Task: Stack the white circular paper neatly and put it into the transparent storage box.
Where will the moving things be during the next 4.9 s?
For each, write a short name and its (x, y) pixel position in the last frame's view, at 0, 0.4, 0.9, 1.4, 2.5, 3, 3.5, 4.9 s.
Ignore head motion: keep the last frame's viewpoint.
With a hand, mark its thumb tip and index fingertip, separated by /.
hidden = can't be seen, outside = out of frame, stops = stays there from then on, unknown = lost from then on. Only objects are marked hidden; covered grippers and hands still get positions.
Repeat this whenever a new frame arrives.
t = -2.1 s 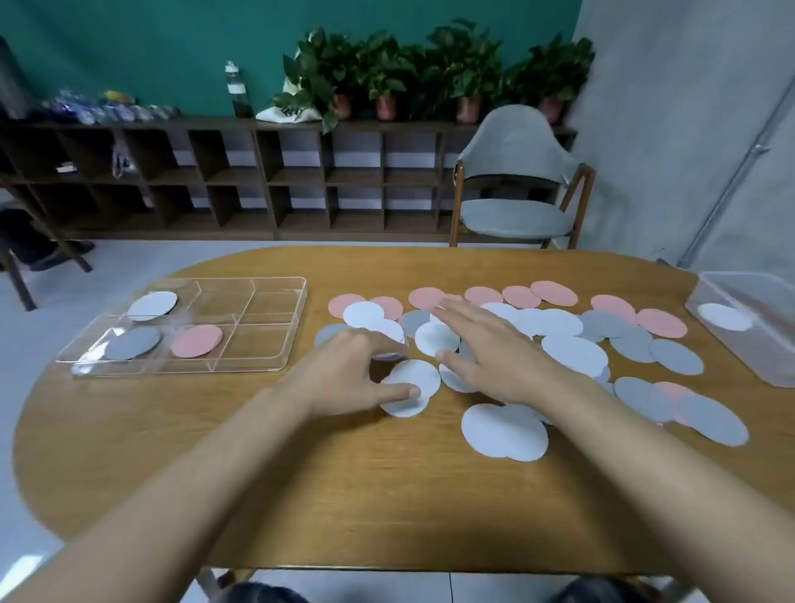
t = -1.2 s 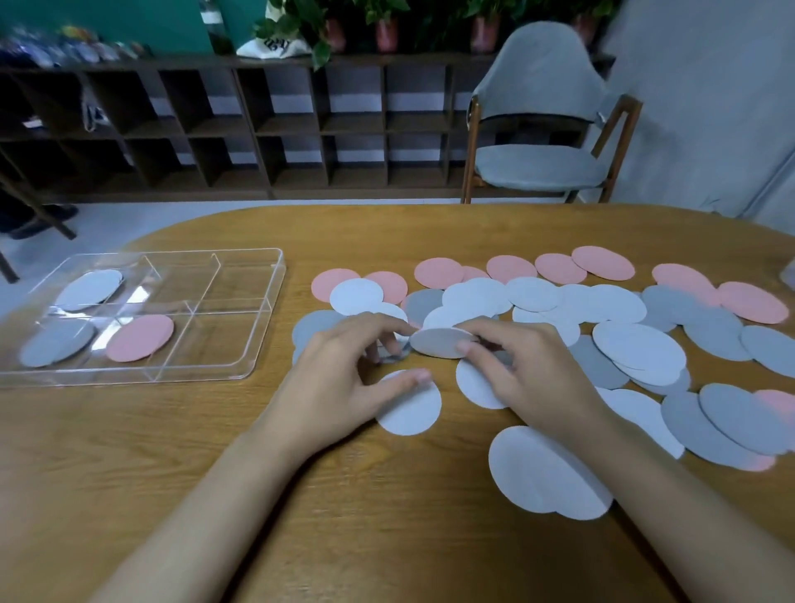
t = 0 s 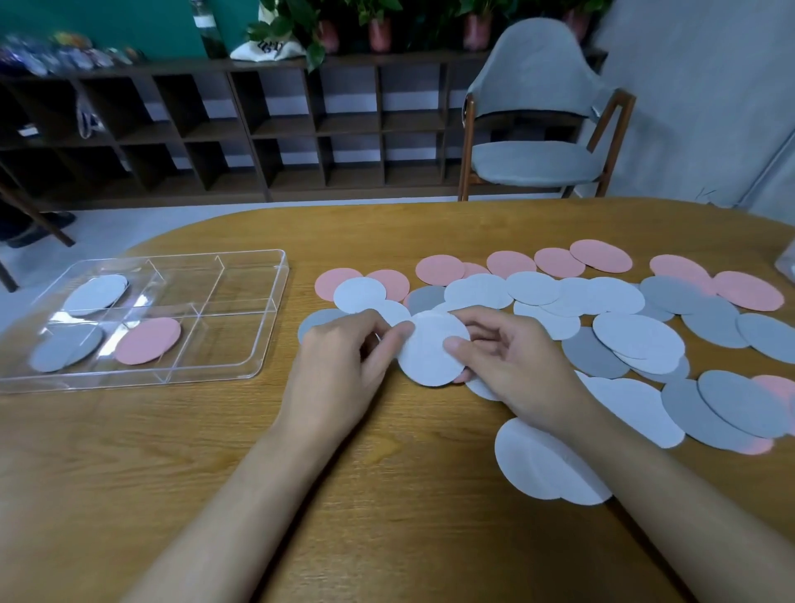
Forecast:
stack of white paper circles: (432, 347) (457, 331) (462, 325) (434, 342) (460, 325) (433, 339) (449, 331) (457, 326)
white paper circle: (389, 313) (393, 328) (407, 330) hidden hidden hidden hidden hidden
white paper circle: (359, 295) (359, 295) (359, 295) (359, 295) (359, 295) (359, 295) (363, 291) (445, 326)
left hand: (403, 326)/(388, 348) (406, 353)/(398, 320) (383, 324)/(391, 319) (410, 342)/(410, 315) (384, 324)/(394, 309) (408, 340)/(398, 324) (389, 324)/(377, 314) (428, 324)/(432, 318)
right hand: (451, 340)/(438, 319) (485, 323)/(464, 309) (488, 317)/(466, 309) (450, 337)/(434, 321) (479, 325)/(464, 313) (468, 330)/(437, 314) (469, 329)/(448, 299) (489, 326)/(465, 293)

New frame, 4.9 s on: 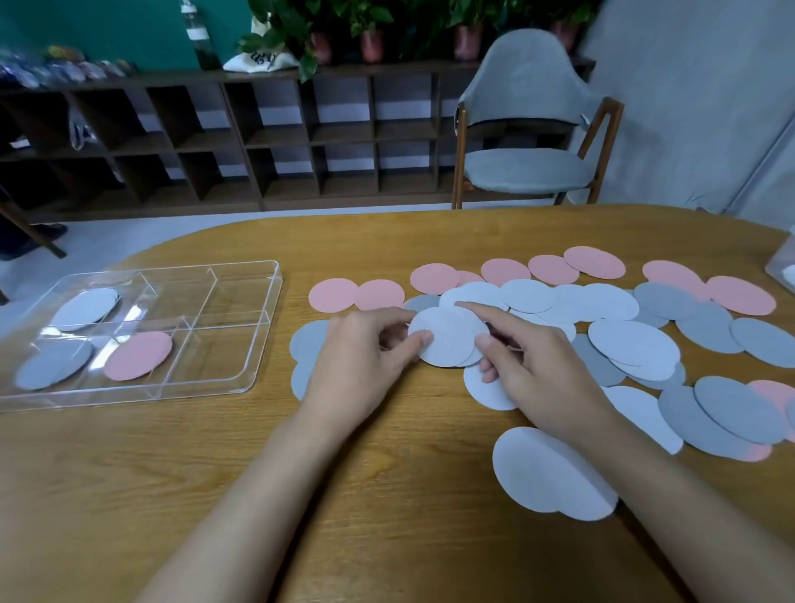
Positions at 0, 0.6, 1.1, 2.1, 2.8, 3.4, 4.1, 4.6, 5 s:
stack of white paper circles: (452, 336) (498, 314) (493, 318) (497, 316) (500, 312) (470, 334) (566, 332) (528, 339) (526, 335)
white paper circle: (489, 387) (489, 387) (535, 372) hidden hidden hidden hidden hidden hidden
white paper circle: (580, 486) (580, 486) (580, 486) (580, 486) (580, 486) (580, 486) (580, 486) (559, 435) (528, 383)
white paper circle: (528, 469) (528, 469) (528, 469) (528, 469) (528, 469) (528, 469) (531, 466) (519, 453) (517, 454)
left hand: (424, 334)/(427, 329) (481, 377)/(472, 337) (505, 383)/(495, 368) (459, 357)/(448, 308) (436, 328)/(439, 328) (452, 336)/(441, 319) (561, 500)/(545, 418) (526, 454)/(537, 404) (486, 384)/(491, 376)
right hand: (485, 335)/(460, 303) (518, 313)/(501, 290) (515, 315)/(498, 293) (518, 315)/(502, 291) (522, 314)/(504, 287) (486, 337)/(472, 308) (585, 332)/(574, 321) (543, 338)/(536, 331) (540, 341)/(532, 332)

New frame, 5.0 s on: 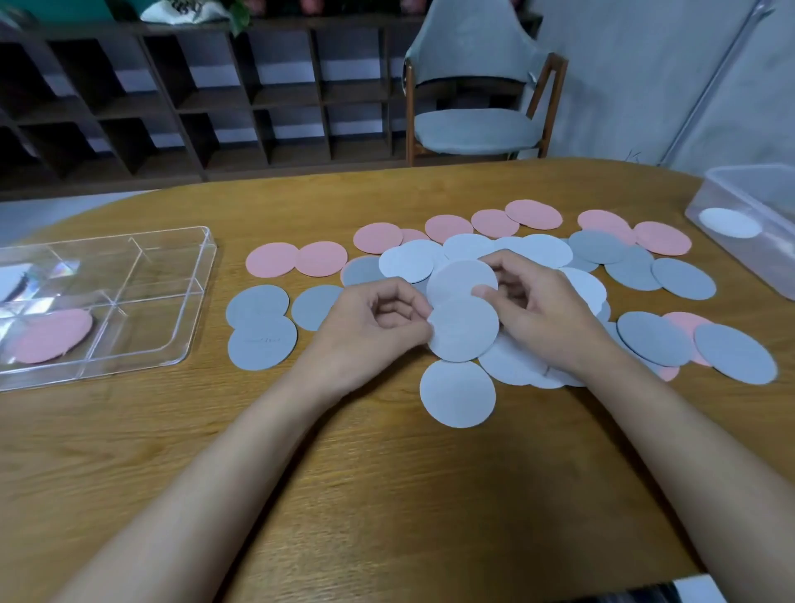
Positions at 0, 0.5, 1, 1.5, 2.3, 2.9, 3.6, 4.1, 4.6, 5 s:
stack of white paper circles: (462, 283) (440, 302) (446, 300) (466, 288) (433, 303) (486, 271) (484, 275) (458, 294) (482, 283) (504, 264)
white paper circle: (458, 305) (458, 305) (458, 305) (458, 305) (458, 305) (458, 305) (476, 312) hidden hidden hidden
left hand: (425, 334)/(428, 324) (413, 302)/(414, 268) (426, 304)/(430, 277) (460, 425)/(463, 355) (421, 302)/(412, 267) (479, 347)/(459, 317) (464, 296)/(454, 307) (443, 291)/(435, 264) (468, 294)/(455, 267) (478, 327)/(465, 300)
right hand: (476, 288)/(468, 281) (477, 286)/(443, 258) (461, 296)/(448, 266) (478, 289)/(471, 278) (463, 305)/(443, 265) (501, 271)/(491, 257) (499, 278)/(490, 263) (490, 283)/(464, 242) (496, 280)/(488, 265) (517, 262)/(511, 248)

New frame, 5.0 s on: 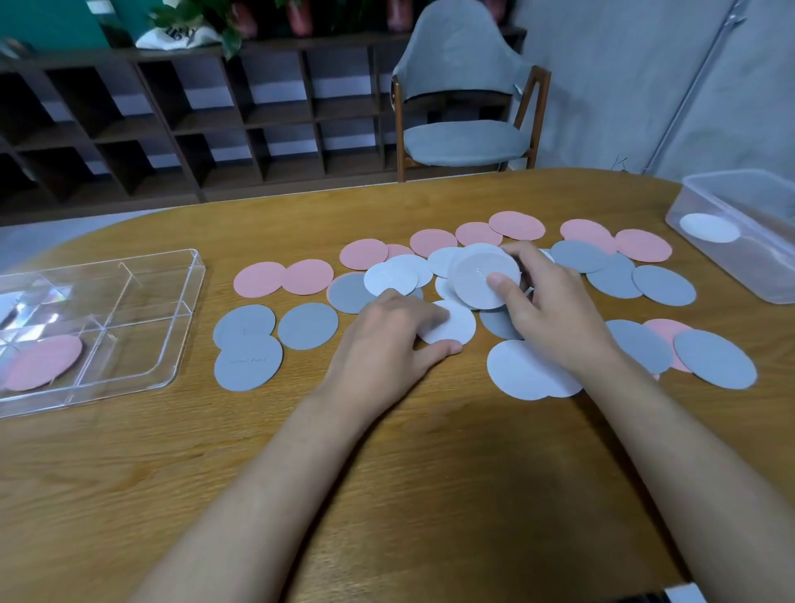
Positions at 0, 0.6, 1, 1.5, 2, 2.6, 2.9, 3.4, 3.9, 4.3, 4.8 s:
stack of white paper circles: (483, 277) (472, 285) (441, 301) (449, 299) (464, 291) (457, 290) (432, 302) (438, 301) (470, 285) (471, 283) (462, 290)
white paper circle: (450, 323) (440, 308) hidden hidden hidden hidden hidden hidden hidden hidden hidden
white paper circle: (390, 279) (390, 279) (390, 279) (390, 279) (400, 301) (426, 302) hidden hidden hidden hidden hidden
white paper circle: (414, 267) (414, 267) (414, 267) (414, 267) (414, 267) (414, 267) (414, 267) (414, 267) (416, 276) (416, 302) (421, 305)
left hand: (459, 341)/(447, 314) (419, 310)/(429, 303) (422, 306)/(420, 267) (412, 299)/(420, 275) (413, 313)/(399, 288) (405, 306)/(404, 294) (421, 308)/(410, 271) (419, 300)/(412, 261) (434, 311)/(411, 258) (428, 315)/(413, 299) (407, 302)/(414, 291)
right hand: (496, 275)/(490, 262) (484, 283)/(473, 265) (474, 291)/(446, 270) (468, 298)/(458, 280) (478, 289)/(469, 270) (469, 291)/(461, 262) (454, 312)/(441, 274) (459, 304)/(454, 258) (484, 284)/(481, 276) (488, 280)/(485, 267) (476, 289)/(470, 272)

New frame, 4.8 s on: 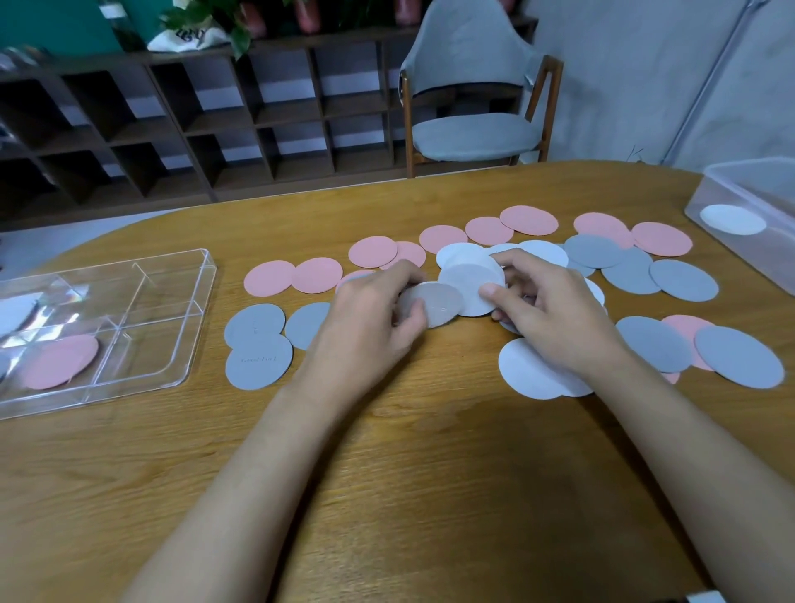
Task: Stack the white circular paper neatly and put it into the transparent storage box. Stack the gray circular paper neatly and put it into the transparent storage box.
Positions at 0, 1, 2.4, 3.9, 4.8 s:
stack of white paper circles: (472, 287) (448, 302) (87, 289) (89, 298) (89, 298)
left hand: (416, 300)/(424, 288) (424, 305)/(419, 288) (40, 286)/(34, 282) (377, 298)/(374, 291) (484, 299)/(473, 291)
right hand: (487, 286)/(480, 269) (474, 303)/(470, 277) (89, 277)/(98, 270) (441, 302)/(431, 284) (506, 301)/(495, 271)

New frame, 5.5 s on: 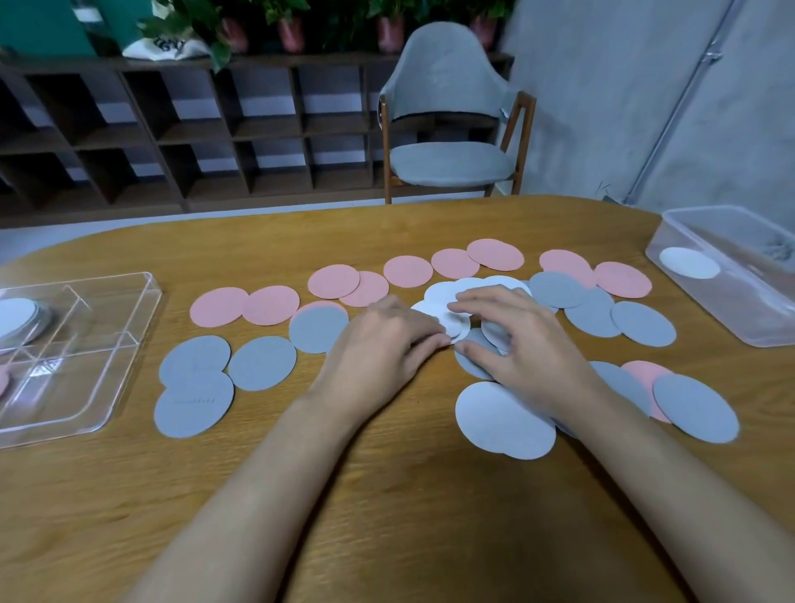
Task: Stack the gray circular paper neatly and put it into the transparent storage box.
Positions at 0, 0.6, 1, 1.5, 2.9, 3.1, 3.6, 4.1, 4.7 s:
small stack of white paper circles: (440, 321) (480, 302) (475, 306) (446, 328) (462, 315) (446, 324) (473, 307) (478, 301) (444, 327)
white paper circle: (436, 313) (443, 326) (437, 322) (437, 331) hidden hidden hidden hidden hidden
left hand: (445, 337)/(441, 333) (455, 349)/(441, 316) (436, 335)/(416, 349) (413, 331)/(412, 325) (414, 329)/(418, 322) (416, 326)/(420, 306) (446, 352)/(434, 307) (435, 330)/(423, 336) (423, 329)/(417, 305)
right hand: (459, 342)/(451, 305) (496, 299)/(490, 297) (490, 302)/(482, 293) (481, 312)/(452, 305) (485, 310)/(464, 287) (485, 313)/(455, 289) (497, 303)/(474, 281) (502, 299)/(490, 270) (482, 313)/(451, 288)

